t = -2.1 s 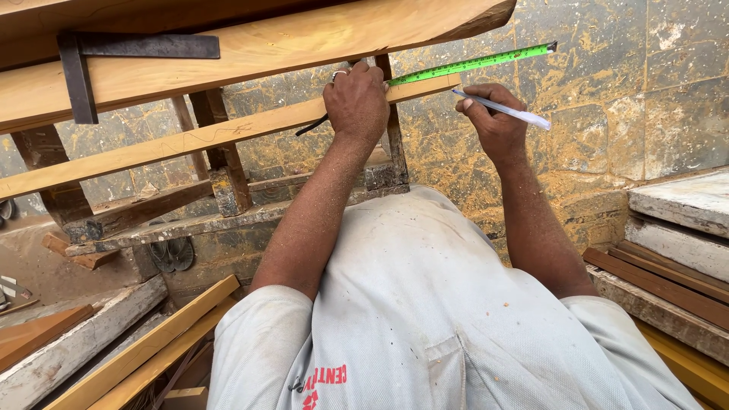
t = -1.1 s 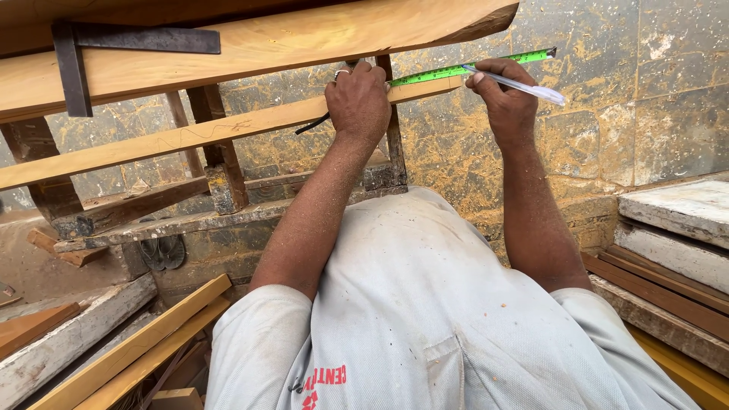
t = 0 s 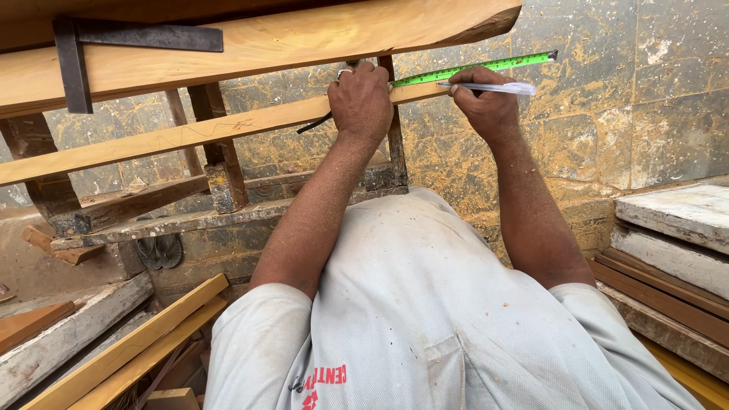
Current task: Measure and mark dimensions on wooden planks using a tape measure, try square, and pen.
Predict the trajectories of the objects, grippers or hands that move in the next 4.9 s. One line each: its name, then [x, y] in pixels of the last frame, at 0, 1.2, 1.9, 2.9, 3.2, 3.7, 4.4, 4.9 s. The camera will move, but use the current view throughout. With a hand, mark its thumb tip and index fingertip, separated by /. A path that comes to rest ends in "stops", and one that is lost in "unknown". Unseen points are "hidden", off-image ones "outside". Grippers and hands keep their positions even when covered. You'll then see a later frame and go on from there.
white tape measure with green blade: [367, 87] [314, 33] [294, 15] stops
dark metal try square: [106, 38] [106, 38] [114, 29] [391, 146] stops
white ballpoint pen: [487, 88] [487, 192] [490, 129] [487, 174] [507, 191] [461, 170] [434, 150] [470, 203]
left hand: [387, 88]/[378, 86] [354, 23]/[335, 1] [87, 56]/[40, 45] [367, 133]/[361, 106] [379, 133]/[368, 111] stops
right hand: [454, 87]/[452, 82] [458, 187]/[456, 182] [479, 106]/[489, 105] [476, 156]/[483, 151] [498, 172]/[507, 161] [439, 155]/[439, 149] [415, 146]/[414, 140] [448, 197]/[448, 188]

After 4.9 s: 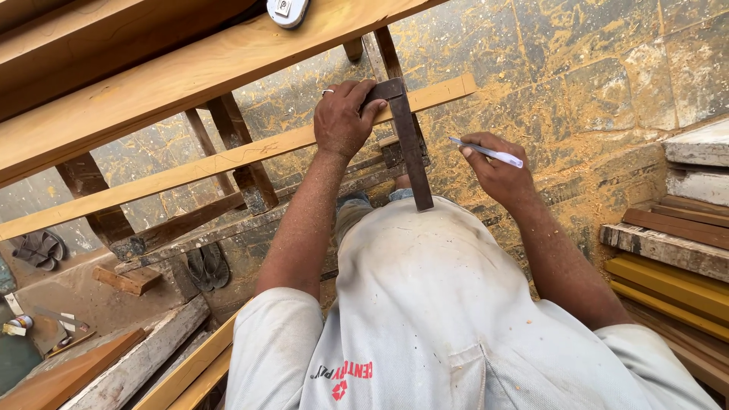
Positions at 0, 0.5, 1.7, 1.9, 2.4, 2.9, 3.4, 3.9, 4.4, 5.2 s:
white tape measure with green blade: [287, 10] [287, 10] [287, 10] [287, 10] [292, 1] [398, 128] [324, 120] [322, 125] [322, 125] [249, 83]
dark metal try square: [404, 120] [408, 117] [411, 117] [427, 93] outside [377, 18] [377, 18] [377, 18] [377, 18] outside
white ballpoint pen: [487, 151] [481, 138] [448, 180] [464, 148] outside [439, 112] [461, 60] [459, 67] [463, 70] outside
left hand: [386, 104]/[371, 84] [389, 103]/[376, 82] [393, 103]/[378, 83] [391, 87]/[369, 64] [308, 28]/outside [417, 154]/[402, 102] [323, 120]/[324, 118] [319, 123]/[320, 122] [319, 121]/[318, 123] [284, 72]/[257, 66]
right hand: [464, 150]/[463, 142] [455, 133]/[456, 124] [427, 168]/[437, 156] [443, 148]/[465, 128] outside [422, 128]/[419, 112] [445, 76]/[446, 69] [444, 71]/[446, 65] [448, 69]/[450, 63] outside

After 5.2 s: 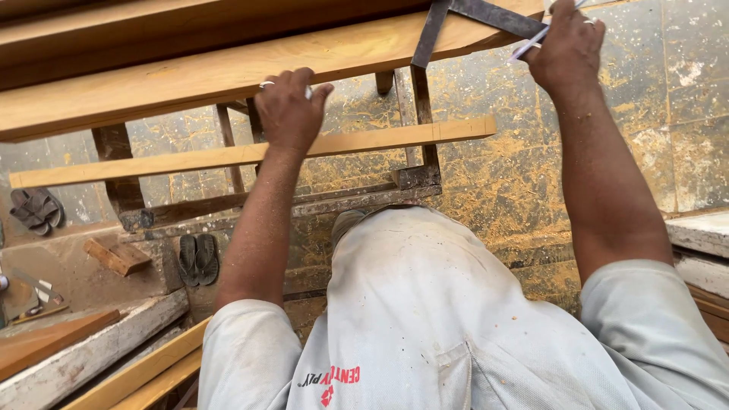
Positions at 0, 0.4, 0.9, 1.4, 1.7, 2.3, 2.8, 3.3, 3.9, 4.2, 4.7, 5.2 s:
white tape measure with green blade: [298, 91] [284, 40] [284, 44] [284, 44] [284, 44] [284, 44] [284, 44] [270, 38] [375, 137] [381, 160] [327, 144] [329, 146]
dark metal try square: [472, 9] [479, 29] [473, 136] [468, 143] [470, 142] [469, 145] [470, 144] [409, 32] [369, 57] stops
white ballpoint pen: [544, 32] [518, 64] [479, 191] [521, 193] [544, 190] [508, 149] [514, 186] [456, 55] [467, 160] [470, 152] [486, 115] [487, 116]
left hand: [333, 88]/[309, 78] [330, 47]/[294, 15] [447, 144]/[440, 104] [441, 127]/[433, 106] [442, 129]/[434, 107] [441, 129]/[433, 109] [442, 128]/[434, 108] [318, 57]/[297, 34] [390, 151]/[375, 112] [392, 171]/[387, 149] [330, 141]/[328, 141] [332, 143]/[328, 143]
right hand: [524, 49]/[560, 7] [505, 85]/[520, 71] [462, 192]/[478, 182] [502, 188]/[512, 184] [529, 178]/[530, 164] [493, 140]/[490, 134] [488, 176]/[485, 170] [445, 75]/[456, 52] [447, 157]/[443, 149] [451, 161]/[456, 152] [473, 116]/[480, 110] [474, 117]/[482, 111]

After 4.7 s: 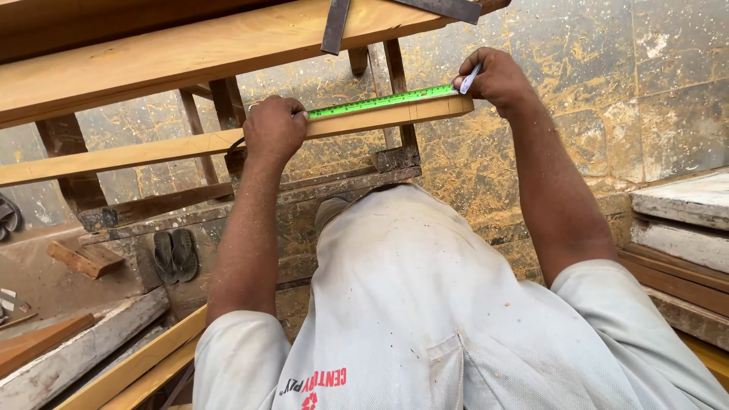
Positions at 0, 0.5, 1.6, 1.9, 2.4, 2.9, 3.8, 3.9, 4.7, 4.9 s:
white tape measure with green blade: [301, 116] [303, 118] [302, 122] [241, 138] outside outside outside stops
white ballpoint pen: [469, 79] [470, 80] [478, 83] [425, 92] [55, 168] [30, 162] [50, 177] [69, 191] [106, 213] [112, 216]
left hand: [304, 114]/[301, 114] [307, 115]/[302, 116] [312, 120]/[307, 120] [241, 132]/[236, 132] outside outside outside stops
right hand: [455, 80]/[463, 74] [457, 82]/[464, 76] [463, 83]/[473, 75] [403, 91]/[410, 91] [52, 179]/[56, 176] [28, 174]/[30, 171] [42, 172]/[42, 173] [60, 186]/[62, 187] [99, 211]/[100, 210] [104, 214]/[106, 213]

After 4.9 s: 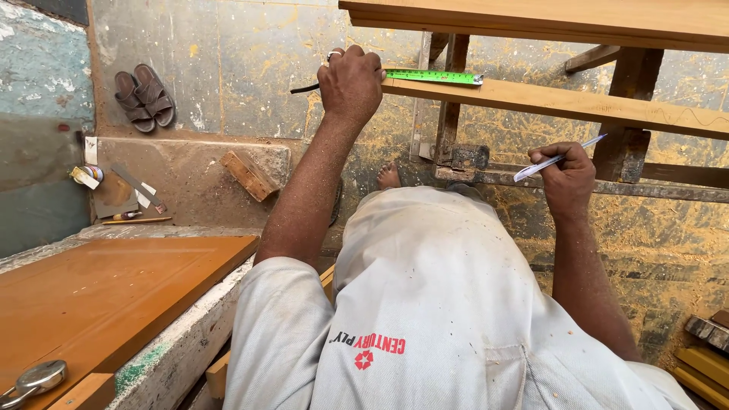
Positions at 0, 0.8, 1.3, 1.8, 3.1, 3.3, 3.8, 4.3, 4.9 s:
white tape measure with green blade: [374, 73] [368, 73] [368, 72] [368, 72] [406, 79] [407, 79] [406, 78] [421, 25] outside
white ballpoint pen: [558, 158] [558, 160] [557, 157] [557, 156] [559, 159] [561, 158] [561, 158] [588, 162] outside
left hand: [383, 71]/[372, 71] [367, 73]/[374, 65] [365, 73]/[374, 65] [364, 71]/[374, 67] [414, 80]/[404, 77] [414, 82]/[404, 78] [414, 81]/[403, 77] [458, 24]/outside [530, 132]/[532, 87]
right hand: [537, 153]/[544, 152] [537, 155]/[543, 155] [536, 153]/[542, 153] [536, 151]/[542, 151] [539, 154]/[544, 155] [541, 152]/[546, 155] [541, 153]/[546, 155] [565, 157]/[570, 160] outside

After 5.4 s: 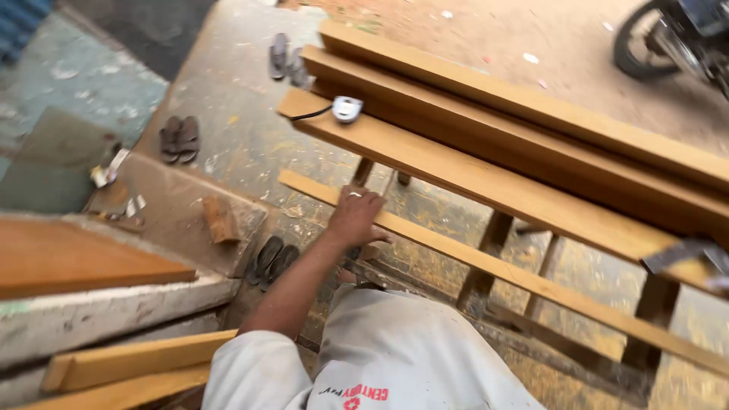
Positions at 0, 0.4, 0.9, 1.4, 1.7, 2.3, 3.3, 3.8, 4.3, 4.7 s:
dark metal try square: [693, 249] [625, 235] [328, 215] [349, 216] [347, 219] [350, 218] [356, 216] stops
white ballpoint pen: [719, 282] [628, 301] [406, 234] [432, 236] [445, 223] [383, 178] [346, 170] [350, 174] [345, 171] [339, 178]
left hand: [390, 236]/[382, 197] [415, 189]/[416, 185] [381, 178]/[377, 156] [416, 225]/[399, 207] [408, 214]/[395, 203] [408, 217]/[400, 199] [417, 211]/[410, 194] [412, 208]/[405, 191] [415, 211]/[408, 193] [401, 207]/[398, 202]
right hand: [690, 278]/[683, 256] [603, 285]/[613, 276] [375, 247]/[390, 228] [409, 245]/[421, 231] [425, 218]/[434, 210] [370, 180]/[376, 184] [331, 186]/[338, 182] [335, 187]/[343, 182] [332, 189]/[340, 189] [326, 197]/[333, 195]

